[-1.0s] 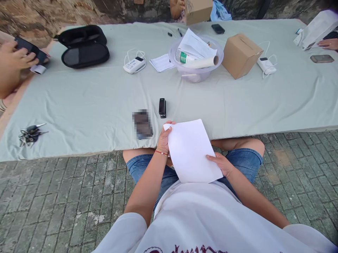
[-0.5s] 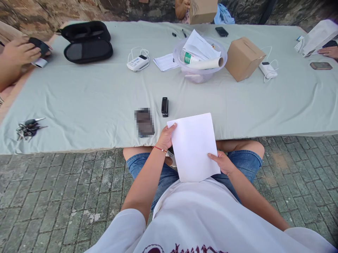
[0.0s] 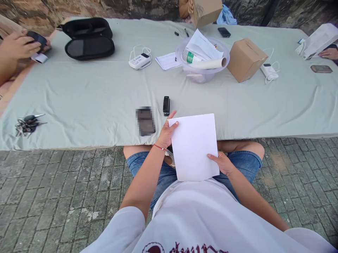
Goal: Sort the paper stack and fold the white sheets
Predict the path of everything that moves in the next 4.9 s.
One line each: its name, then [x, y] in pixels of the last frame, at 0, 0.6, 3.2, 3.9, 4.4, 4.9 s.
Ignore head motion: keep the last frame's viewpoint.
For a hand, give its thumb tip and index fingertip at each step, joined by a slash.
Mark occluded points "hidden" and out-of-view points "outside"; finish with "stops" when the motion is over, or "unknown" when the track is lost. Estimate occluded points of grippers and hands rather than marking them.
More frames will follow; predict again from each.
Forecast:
stack of white paper sheets: [195, 147] [195, 148] [187, 134] [188, 134] [188, 133] [195, 129]
left hand: [178, 122]/[177, 114] [180, 121]/[178, 114] [168, 120]/[171, 125] [170, 122]/[169, 125] [170, 121]/[169, 124] [177, 112]/[177, 116]

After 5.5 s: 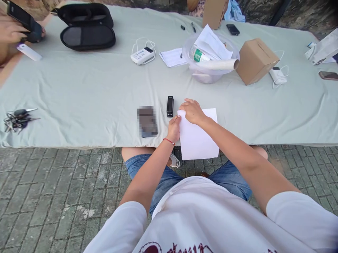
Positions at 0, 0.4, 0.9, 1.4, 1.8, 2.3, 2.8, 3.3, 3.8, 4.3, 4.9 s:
right hand: [186, 112]/[179, 111] [184, 114]/[177, 114] [182, 111]/[181, 114] [179, 113]/[179, 116] [183, 112]/[181, 115] [183, 116]/[174, 116] [189, 113]/[190, 117] [187, 113]/[186, 116] [185, 116]/[177, 113] [181, 115]/[178, 114] [183, 115]/[184, 118]

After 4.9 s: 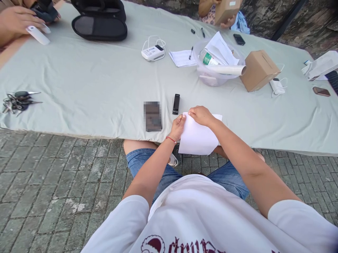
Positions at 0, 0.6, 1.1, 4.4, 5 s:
stack of white paper sheets: [199, 135] [195, 137] [193, 142] hidden hidden
left hand: [186, 115]/[187, 120] [184, 129]/[182, 135] [182, 136]/[179, 142] unknown
right hand: [189, 113]/[189, 117] [190, 113]/[189, 117] [187, 117]/[189, 122] [164, 97]/[166, 95] [166, 100]/[165, 97]

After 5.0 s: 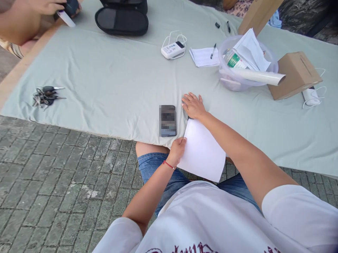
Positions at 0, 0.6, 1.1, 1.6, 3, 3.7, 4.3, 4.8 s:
stack of white paper sheets: hidden hidden [219, 159] [220, 155] [224, 151] [227, 152] [226, 151] [224, 151]
right hand: [183, 104]/[181, 100] [227, 117]/[222, 114] [237, 173]/[230, 170] [234, 165]/[231, 163] [240, 166]/[237, 161] [252, 167]/[248, 166] [257, 166]/[254, 165] [267, 170]/[266, 169]

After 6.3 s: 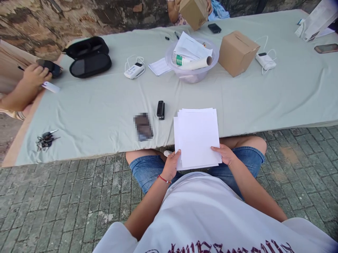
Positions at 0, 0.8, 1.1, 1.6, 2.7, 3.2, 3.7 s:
stack of white paper sheets: [198, 138] [207, 141] [196, 133] [199, 145] [198, 140] [197, 141] [194, 142]
left hand: [181, 150]/[184, 152] [178, 140]/[176, 135] unknown
right hand: [211, 148]/[209, 146] [213, 139]/[210, 133] [207, 120]/[206, 119] [225, 136]/[222, 136] [231, 138]/[230, 138] [223, 142]/[222, 143] [211, 148]/[210, 146]

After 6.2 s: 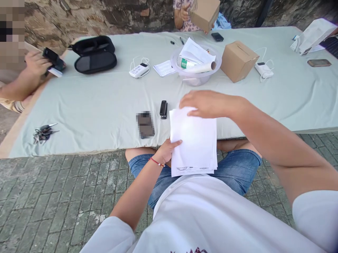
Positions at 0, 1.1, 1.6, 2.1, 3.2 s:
stack of white paper sheets: [194, 141] [191, 139] [192, 134] stops
left hand: [184, 141]/[184, 140] [183, 154]/[185, 151] [181, 156]/[184, 150] [182, 154]/[182, 149] [183, 155]/[181, 150]

